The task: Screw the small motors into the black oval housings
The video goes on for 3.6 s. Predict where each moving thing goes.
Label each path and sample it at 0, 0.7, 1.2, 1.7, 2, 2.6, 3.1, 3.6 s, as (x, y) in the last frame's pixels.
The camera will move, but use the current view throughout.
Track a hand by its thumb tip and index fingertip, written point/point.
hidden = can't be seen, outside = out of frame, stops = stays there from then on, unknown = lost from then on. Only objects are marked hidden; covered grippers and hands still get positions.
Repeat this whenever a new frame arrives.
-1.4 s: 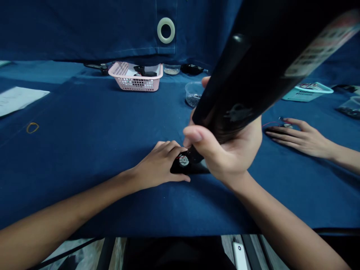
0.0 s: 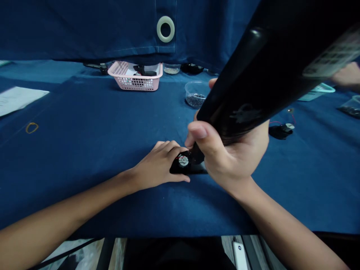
left hand: (190, 180)/(192, 148) (192, 180)/(192, 148) (191, 181)/(188, 154) (191, 182)/(187, 155) (191, 182)/(187, 154) (192, 182)/(189, 154) (191, 182)/(192, 147) (189, 180)/(191, 151)
right hand: (184, 125)/(212, 86) (181, 128)/(203, 91) (193, 122)/(203, 97) (194, 125)/(203, 105) (189, 129)/(203, 94) (196, 127)/(206, 91) (194, 130)/(209, 89) (197, 130)/(213, 89)

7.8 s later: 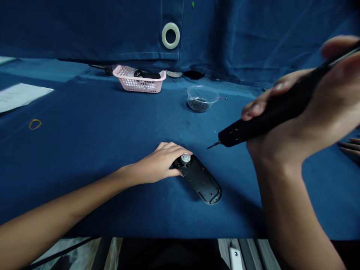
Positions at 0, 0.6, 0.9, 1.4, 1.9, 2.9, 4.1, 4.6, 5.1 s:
black electric screwdriver: (292, 101) (290, 103) (283, 104) (280, 86) (244, 98) (302, 80) (251, 114) (249, 105) (247, 93)
black oval housing with motor: (199, 178) (192, 160) (192, 160) (193, 163) (193, 163) (187, 162) (200, 164) stops
left hand: (184, 172)/(195, 156) (176, 158)/(184, 142) (178, 158)/(184, 146) (198, 181)/(190, 123) (200, 157)/(198, 150) (173, 164)/(187, 135) (192, 177)/(191, 149) (190, 178)/(192, 150) (189, 178)/(192, 150)
right hand: outside/(319, 55) (334, 65)/(295, 86) (323, 71)/(288, 92) (309, 80)/(260, 86) (308, 74)/(245, 77) outside/(303, 66) (250, 101)/(237, 96) unknown

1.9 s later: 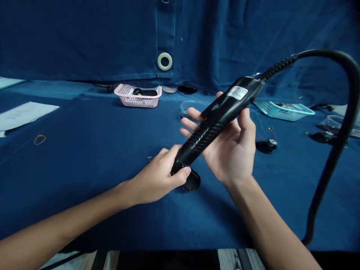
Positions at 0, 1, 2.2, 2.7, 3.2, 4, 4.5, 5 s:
black electric screwdriver: (217, 120) (253, 108) (218, 133) (213, 128) (206, 123) (216, 126) (222, 128) (241, 127)
black oval housing with motor: (191, 180) (179, 173) (191, 174) (192, 175) (192, 176) (192, 175) (193, 173) (191, 168)
left hand: (188, 168)/(187, 161) (167, 175)/(179, 148) (184, 187)/(183, 160) (183, 188)/(185, 161) (182, 188)/(184, 161) (182, 189)/(184, 161) (183, 186)/(185, 160) (183, 178)/(183, 162)
right hand: (253, 106)/(213, 106) (293, 89)/(251, 99) (216, 124)/(208, 120) unknown

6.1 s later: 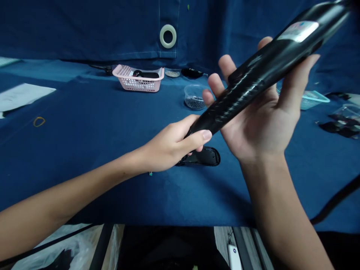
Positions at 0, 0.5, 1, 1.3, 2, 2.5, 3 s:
black electric screwdriver: (250, 83) (250, 97) (257, 86) (282, 70) (234, 106) (218, 117) (217, 116)
left hand: (215, 130)/(208, 138) (222, 147)/(210, 156) (218, 139)/(212, 136) (220, 131)/(219, 89) (189, 166)/(191, 143) stops
right hand: (332, 39)/(270, 40) (308, 64)/(250, 71) (322, 58)/(245, 66) (267, 73)/(271, 58) (239, 86)/(225, 98) (224, 92)/(214, 107) (229, 92)/(214, 109)

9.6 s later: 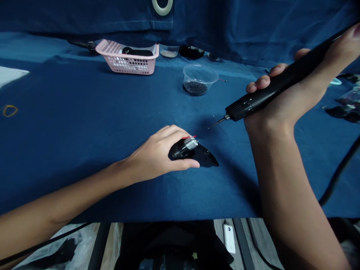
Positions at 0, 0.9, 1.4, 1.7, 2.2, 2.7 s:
black oval housing with motor: (195, 152) (188, 152) (190, 150) (191, 147) (191, 160) (183, 153)
left hand: (200, 165)/(194, 141) (183, 125)/(187, 135) (182, 132)/(184, 129) (182, 131)/(181, 121) (180, 122)/(194, 123) (186, 135)/(195, 120)
right hand: outside/(297, 59) outside/(294, 60) outside/(289, 63) stops

